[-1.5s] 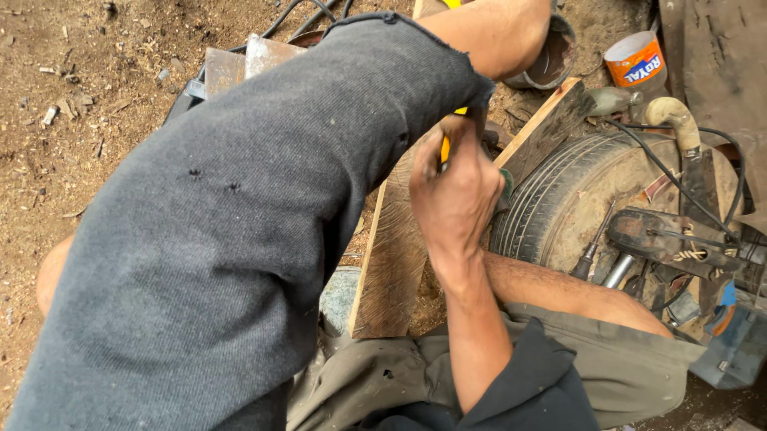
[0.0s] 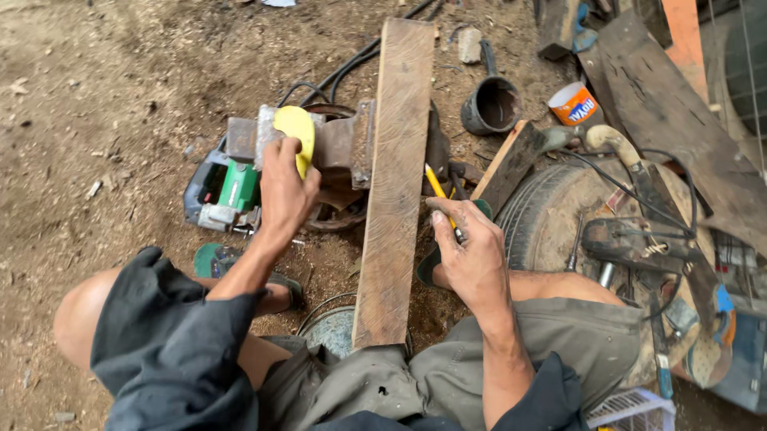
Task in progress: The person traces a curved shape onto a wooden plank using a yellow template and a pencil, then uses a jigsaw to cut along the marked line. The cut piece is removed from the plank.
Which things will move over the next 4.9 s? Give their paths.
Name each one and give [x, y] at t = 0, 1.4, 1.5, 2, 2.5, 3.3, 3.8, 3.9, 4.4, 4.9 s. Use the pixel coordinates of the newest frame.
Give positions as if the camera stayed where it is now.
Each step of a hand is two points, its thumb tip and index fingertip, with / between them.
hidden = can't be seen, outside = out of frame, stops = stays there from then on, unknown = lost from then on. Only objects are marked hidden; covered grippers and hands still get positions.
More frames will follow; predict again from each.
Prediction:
yellow curved template: [296, 129] [569, 298] [577, 293] [630, 287] stops
yellow pencil: [439, 192] [602, 298] [600, 290] [635, 284] stops
long wooden plank: [395, 180] [395, 180] [395, 180] [395, 180] [410, 167] [410, 167] [401, 172] [400, 166] [401, 163] [394, 166]
metal vise handle: [459, 186] [459, 186] [459, 186] [459, 186] [459, 186] [459, 186] [462, 175] [462, 172] [473, 171] [472, 175]
left hand: [310, 172]/[304, 149] [593, 307]/[597, 283] [593, 303]/[599, 279] [396, 198]/[393, 157] [383, 245]/[372, 230] [378, 237]/[377, 242] [379, 240]/[379, 243] [378, 237]/[379, 241] [382, 234]/[378, 235] [453, 147]/[453, 131]
right hand: [437, 220]/[432, 203] [571, 321]/[593, 308] [570, 321]/[592, 305] [678, 280]/[679, 272] [434, 219]/[439, 203] [420, 219]/[423, 217] [470, 181]/[471, 183] [472, 188]/[471, 191] [475, 182]/[479, 189] [491, 176]/[475, 179]

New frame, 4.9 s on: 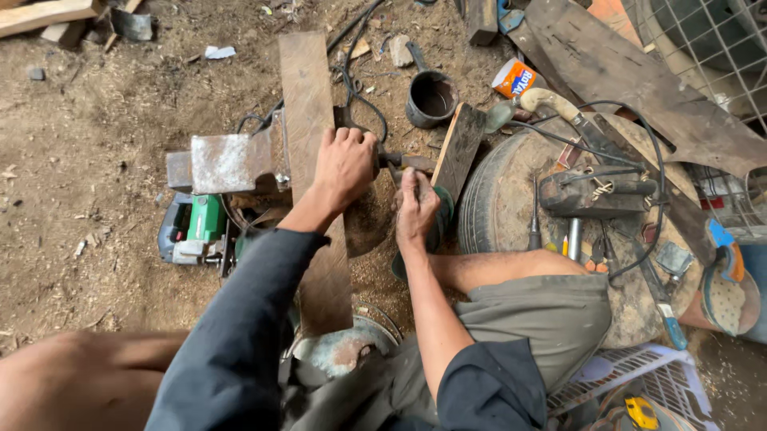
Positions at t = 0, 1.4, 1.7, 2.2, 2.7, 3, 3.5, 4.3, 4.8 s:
long wooden plank: [312, 180] [319, 156] stops
left hand: [367, 151]/[365, 136] [376, 141]/[367, 133] [364, 178]/[367, 157] [324, 219]/[306, 166] [332, 216]/[314, 176] [326, 220]/[310, 177] [350, 245]/[348, 197] [371, 241]/[361, 191] [369, 244]/[365, 205]
right hand: [408, 171]/[398, 178] [406, 113]/[403, 128] [376, 140]/[380, 130] [285, 227]/[285, 185] [293, 239]/[289, 195] [293, 204]/[296, 199] [317, 219]/[326, 213] [345, 197]/[349, 211] [340, 221]/[336, 214]

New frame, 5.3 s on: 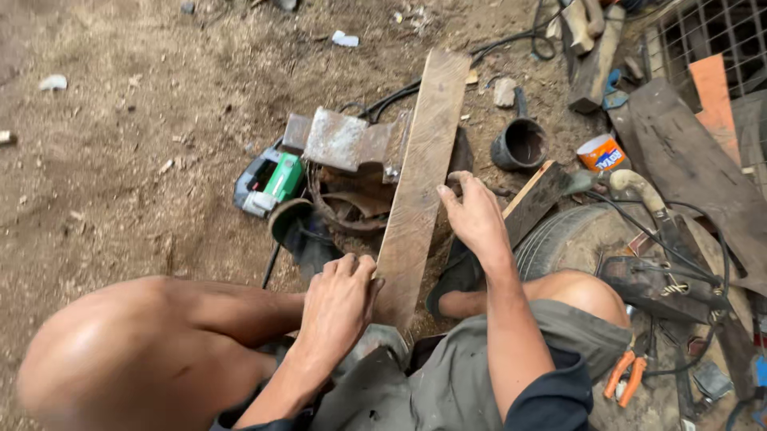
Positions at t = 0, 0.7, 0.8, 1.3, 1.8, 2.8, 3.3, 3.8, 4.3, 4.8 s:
long wooden plank: [421, 186] [441, 162] [448, 162] [462, 193] [493, 202] [493, 202] [447, 173] [449, 172] [451, 174] [465, 172]
worn blue metal bucket: [377, 339] [377, 339] [377, 339] [377, 339] [385, 344] [364, 371] stops
left hand: [381, 284]/[373, 268] [321, 189]/[324, 186] [300, 178]/[302, 172] [345, 214]/[345, 207] [389, 305]/[385, 298] [408, 263]/[406, 275] [408, 258]/[403, 264] [415, 250]/[409, 255] [396, 241]/[405, 246] [289, 195]/[287, 185]
right hand: [443, 188]/[455, 175] [431, 212]/[461, 178] [433, 212]/[464, 178] [450, 226]/[477, 192] [431, 311]/[437, 308] [428, 334]/[431, 328] [447, 263]/[456, 257] [445, 249]/[436, 252] [441, 247]/[443, 250] [449, 253]/[442, 249]

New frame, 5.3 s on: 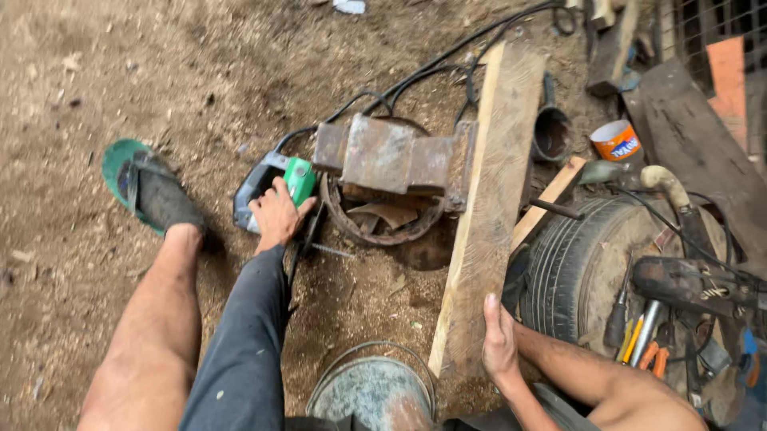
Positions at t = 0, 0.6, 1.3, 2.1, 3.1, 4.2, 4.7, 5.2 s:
green electric jigsaw: [278, 188] [339, 387] outside outside outside outside outside outside
long wooden plank: [494, 210] [485, 288] [573, 359] [573, 359] [573, 359] [546, 365] [517, 330] [514, 323]
left hand: [314, 198]/[277, 181] [314, 315]/[309, 319] outside outside [385, 368]/[402, 337] [456, 368]/[462, 350] [485, 391]/[459, 340] [490, 401]/[455, 334]
right hand: [493, 295]/[473, 287] [483, 343]/[484, 336] outside outside outside outside outside outside

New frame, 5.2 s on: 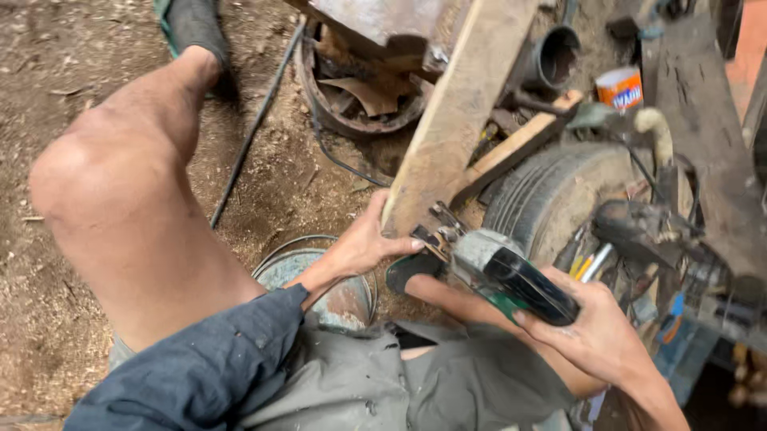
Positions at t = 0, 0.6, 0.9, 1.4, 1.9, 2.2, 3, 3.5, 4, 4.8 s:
green electric jigsaw: [503, 273] [487, 336] [462, 321] [469, 296] [457, 307] [464, 296] [469, 292] stops
long wooden plank: [461, 102] [453, 131] [453, 131] [453, 131] [452, 126] [440, 128] stops
worn blue metal bucket: [326, 290] [326, 290] [326, 290] [329, 281] [306, 279] stops
left hand: [420, 244]/[402, 190] [354, 226]/[368, 231] [368, 227]/[377, 229] [365, 241]/[359, 242] [384, 245]/[381, 223] [396, 260]/[389, 230] stops
right hand: [519, 319]/[518, 289] [502, 383]/[508, 346] [473, 368]/[478, 346] [470, 342]/[472, 314] [462, 342]/[466, 323] [473, 340]/[478, 327] [486, 336]/[494, 328] [486, 333]/[493, 320] stops

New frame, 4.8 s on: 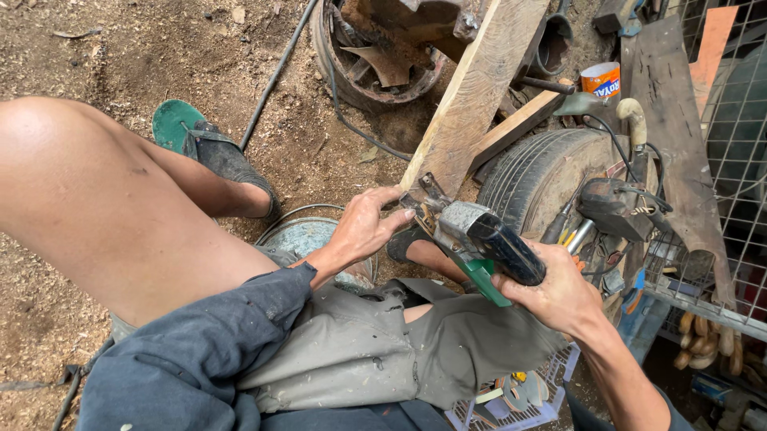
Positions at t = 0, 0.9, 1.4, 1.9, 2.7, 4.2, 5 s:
green electric jigsaw: [483, 244] [481, 244] [478, 245] [473, 247] [473, 247] [468, 249] [465, 252]
right hand: [498, 284]/[499, 271] [494, 281]/[498, 271] [489, 280]/[495, 277] [484, 277]/[489, 275] [482, 279]/[489, 277] [476, 277]/[482, 276] [474, 279]/[475, 275]

